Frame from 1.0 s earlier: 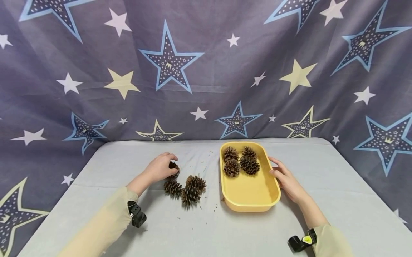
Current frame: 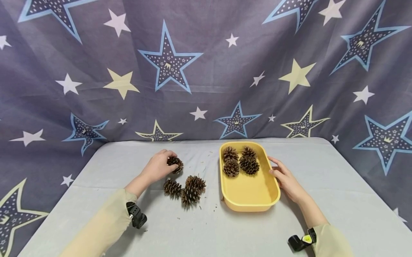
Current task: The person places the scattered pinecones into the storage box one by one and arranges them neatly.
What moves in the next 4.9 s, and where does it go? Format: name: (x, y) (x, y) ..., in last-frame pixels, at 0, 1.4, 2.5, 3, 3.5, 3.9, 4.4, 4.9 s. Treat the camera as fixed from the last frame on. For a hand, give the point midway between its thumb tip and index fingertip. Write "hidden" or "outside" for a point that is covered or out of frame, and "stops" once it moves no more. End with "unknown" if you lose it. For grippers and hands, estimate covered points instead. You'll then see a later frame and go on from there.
brown pinecone: (175, 165) (213, 162) (235, 180) (234, 181) stops
left hand: (172, 160) (211, 157) (232, 175) (232, 178) (231, 181) (230, 178) (215, 168) (204, 179)

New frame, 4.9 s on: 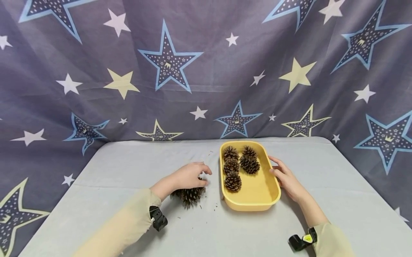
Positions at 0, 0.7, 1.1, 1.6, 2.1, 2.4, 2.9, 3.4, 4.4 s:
brown pinecone: hidden (201, 181) (200, 178) (200, 176) (201, 170) (206, 167) (218, 162) (235, 160) (252, 172)
left hand: (204, 179) (202, 183) (201, 180) (199, 179) (202, 171) (208, 165) (221, 159) (237, 160) (253, 171)

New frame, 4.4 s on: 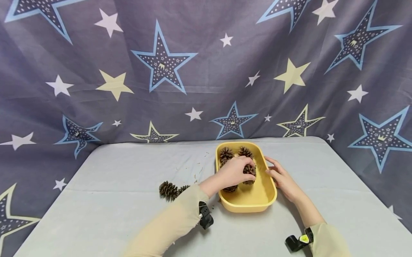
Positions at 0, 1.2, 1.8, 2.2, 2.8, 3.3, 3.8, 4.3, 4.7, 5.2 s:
brown pinecone: (183, 190) (183, 190) (183, 190) (183, 190) (183, 190) (187, 199) (187, 197) (189, 193) (195, 187) (204, 183)
left hand: (249, 172) (251, 175) (243, 172) (227, 166) (198, 180) (193, 196) (191, 196) (195, 189) (201, 183) (210, 178)

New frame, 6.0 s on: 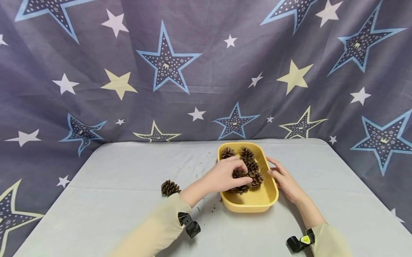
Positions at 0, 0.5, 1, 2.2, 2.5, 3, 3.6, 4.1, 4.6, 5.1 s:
brown pinecone: (240, 181) (254, 187) (259, 192) stops
left hand: (243, 177) (256, 184) (261, 193) (255, 188) (241, 183) (213, 178) (184, 184) (176, 192) (175, 188) (175, 186)

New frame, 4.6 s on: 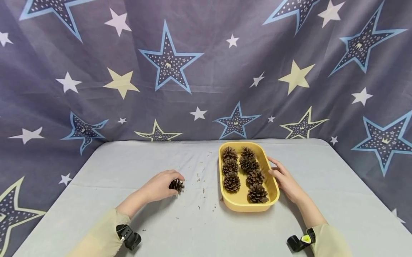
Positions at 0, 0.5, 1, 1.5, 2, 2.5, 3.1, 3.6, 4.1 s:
brown pinecone: (176, 185) (176, 184) (176, 181) (179, 179) (191, 179) (209, 178) (231, 178) (234, 189) (235, 192)
left hand: (176, 186) (177, 185) (178, 182) (181, 178) (193, 177) (211, 173) (230, 175) (233, 185) (234, 191)

